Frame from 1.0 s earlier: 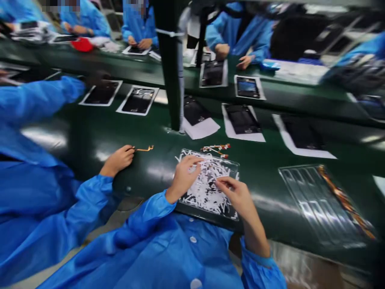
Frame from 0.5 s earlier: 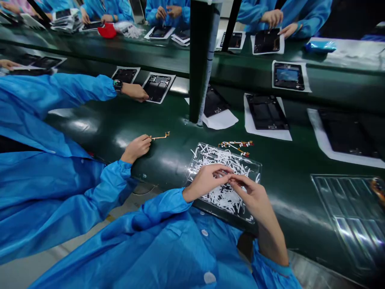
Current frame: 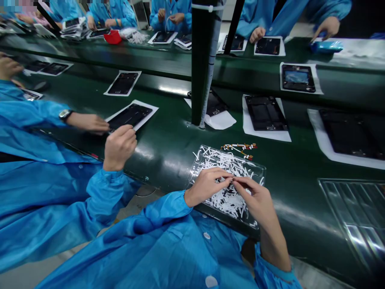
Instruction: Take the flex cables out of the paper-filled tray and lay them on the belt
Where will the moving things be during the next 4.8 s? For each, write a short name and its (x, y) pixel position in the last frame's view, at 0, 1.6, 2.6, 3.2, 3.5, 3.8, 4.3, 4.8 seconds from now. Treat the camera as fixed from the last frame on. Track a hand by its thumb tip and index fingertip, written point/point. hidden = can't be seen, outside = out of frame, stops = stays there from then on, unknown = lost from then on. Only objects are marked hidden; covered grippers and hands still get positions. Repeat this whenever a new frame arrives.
orange flex cable: hidden (233, 179) (226, 171) (226, 171) (227, 172) (184, 151) (153, 148) (152, 147)
left hand: (232, 179)/(235, 177) (232, 183)/(232, 177) (228, 170)/(227, 171) (227, 173)/(226, 161) (223, 173)/(225, 161) (175, 147)/(176, 142) (146, 148)/(142, 140) (159, 152)/(162, 149)

